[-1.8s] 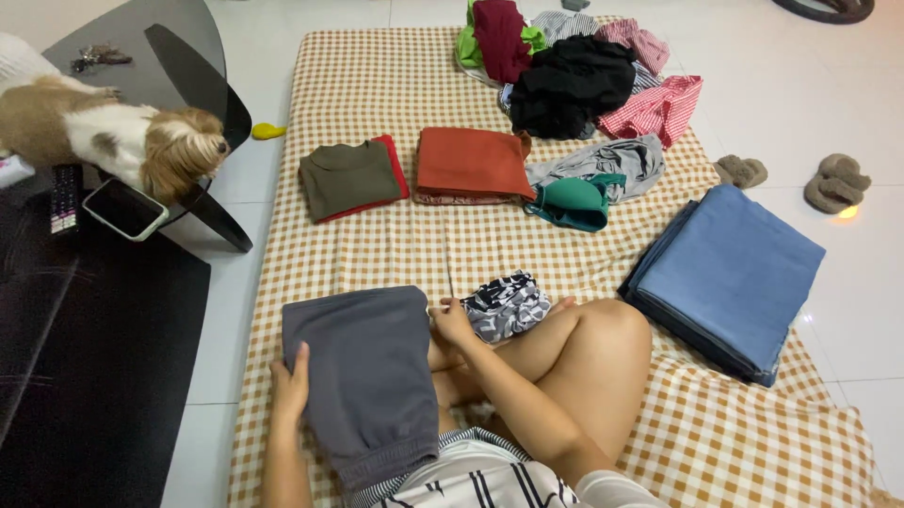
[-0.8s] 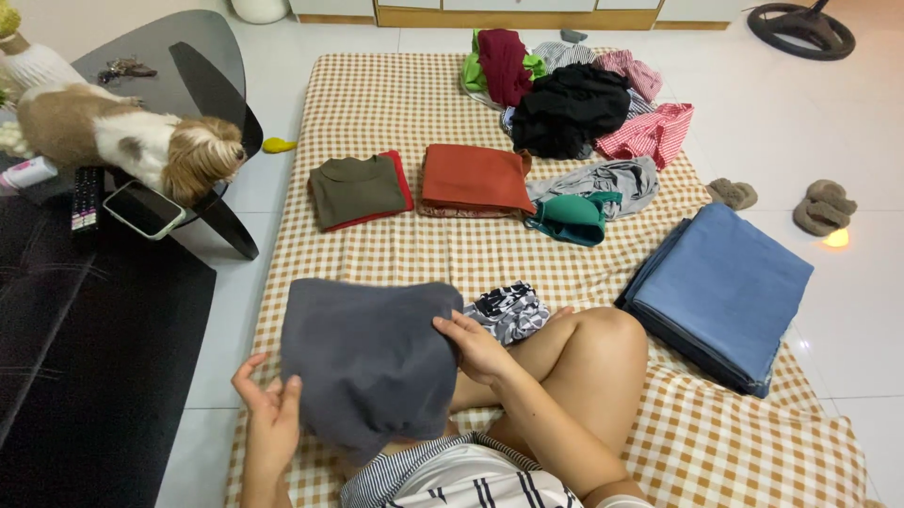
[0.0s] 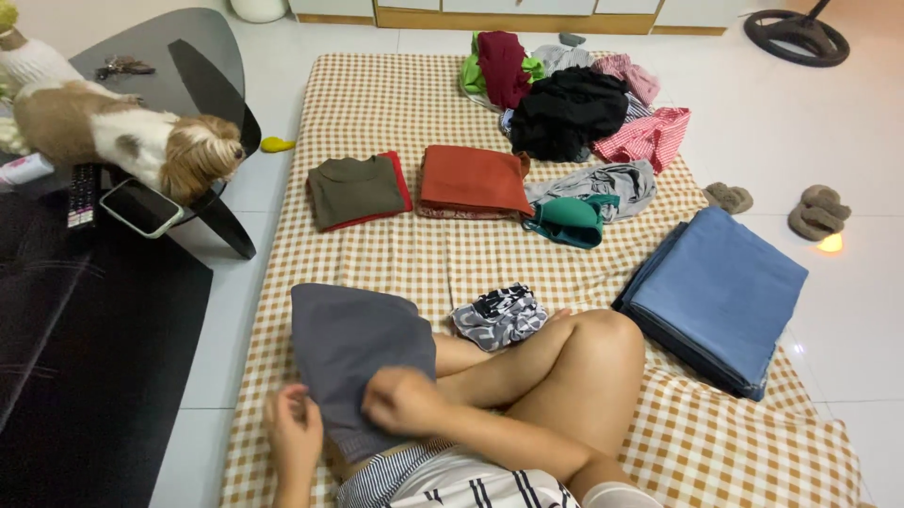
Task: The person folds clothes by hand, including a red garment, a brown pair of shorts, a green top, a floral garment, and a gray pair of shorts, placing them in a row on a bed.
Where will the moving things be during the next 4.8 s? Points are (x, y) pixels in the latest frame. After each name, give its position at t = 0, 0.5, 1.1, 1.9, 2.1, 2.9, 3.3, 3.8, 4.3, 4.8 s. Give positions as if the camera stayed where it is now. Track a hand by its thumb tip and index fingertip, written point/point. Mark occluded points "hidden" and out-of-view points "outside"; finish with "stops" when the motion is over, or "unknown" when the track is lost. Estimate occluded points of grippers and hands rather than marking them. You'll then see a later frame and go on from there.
left hand: (310, 399)/(300, 388) (337, 406)/(322, 411) (331, 402)/(335, 389) (352, 402)/(359, 384) (355, 396)/(361, 381) (354, 382)/(361, 370) (334, 386)/(342, 364) (342, 398)/(334, 397) (341, 408)/(320, 390) (336, 386)/(328, 374)
right hand: (371, 406)/(371, 397) (362, 450)/(357, 434) (346, 408)/(362, 389) (363, 371)/(376, 366) (364, 366)/(373, 359) (345, 367)/(352, 359) (336, 363)/(337, 359) (319, 372)/(303, 346) (322, 400)/(333, 360) (342, 386)/(339, 351)

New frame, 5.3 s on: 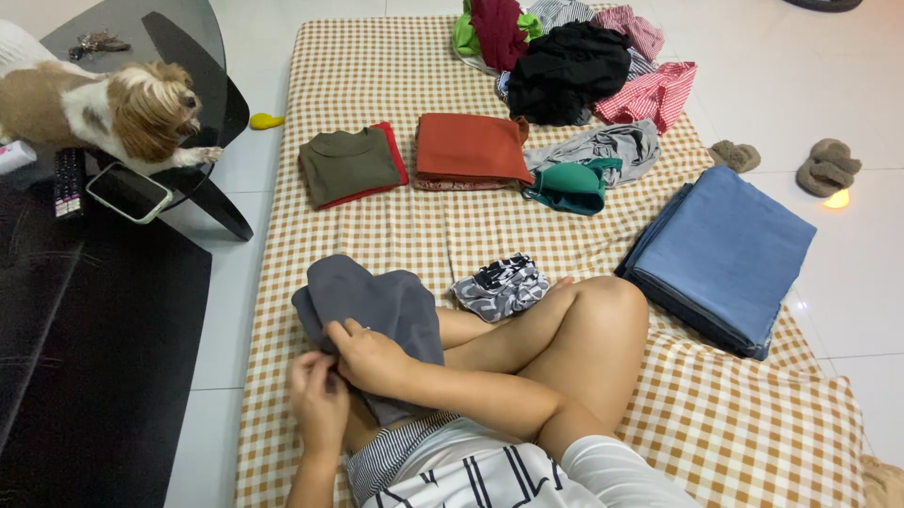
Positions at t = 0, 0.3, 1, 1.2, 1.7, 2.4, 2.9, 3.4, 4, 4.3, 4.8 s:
gray shorts: (371, 333) (374, 332) (375, 337) (374, 339) (375, 340) (350, 321) (344, 280) (361, 321) (397, 240) (466, 99) (456, 121)
left hand: (334, 376)/(328, 360) (352, 380)/(352, 372) (312, 359)/(326, 357) (325, 354)/(325, 354) (338, 323)/(308, 319) (269, 315)/(251, 314) (293, 311)/(249, 306) (287, 356)/(267, 346) (344, 231)/(323, 218) (411, 105)/(413, 82) (410, 113)/(405, 97)
right hand: (342, 362)/(331, 331) (335, 367)/(325, 348) (326, 380)/(320, 362) (354, 333)/(348, 325) (416, 286)/(421, 291) (412, 275)/(409, 249) (410, 270)/(408, 258) (421, 307)/(419, 282) (450, 232)/(464, 219) (511, 94)/(522, 75) (495, 114)/(501, 107)

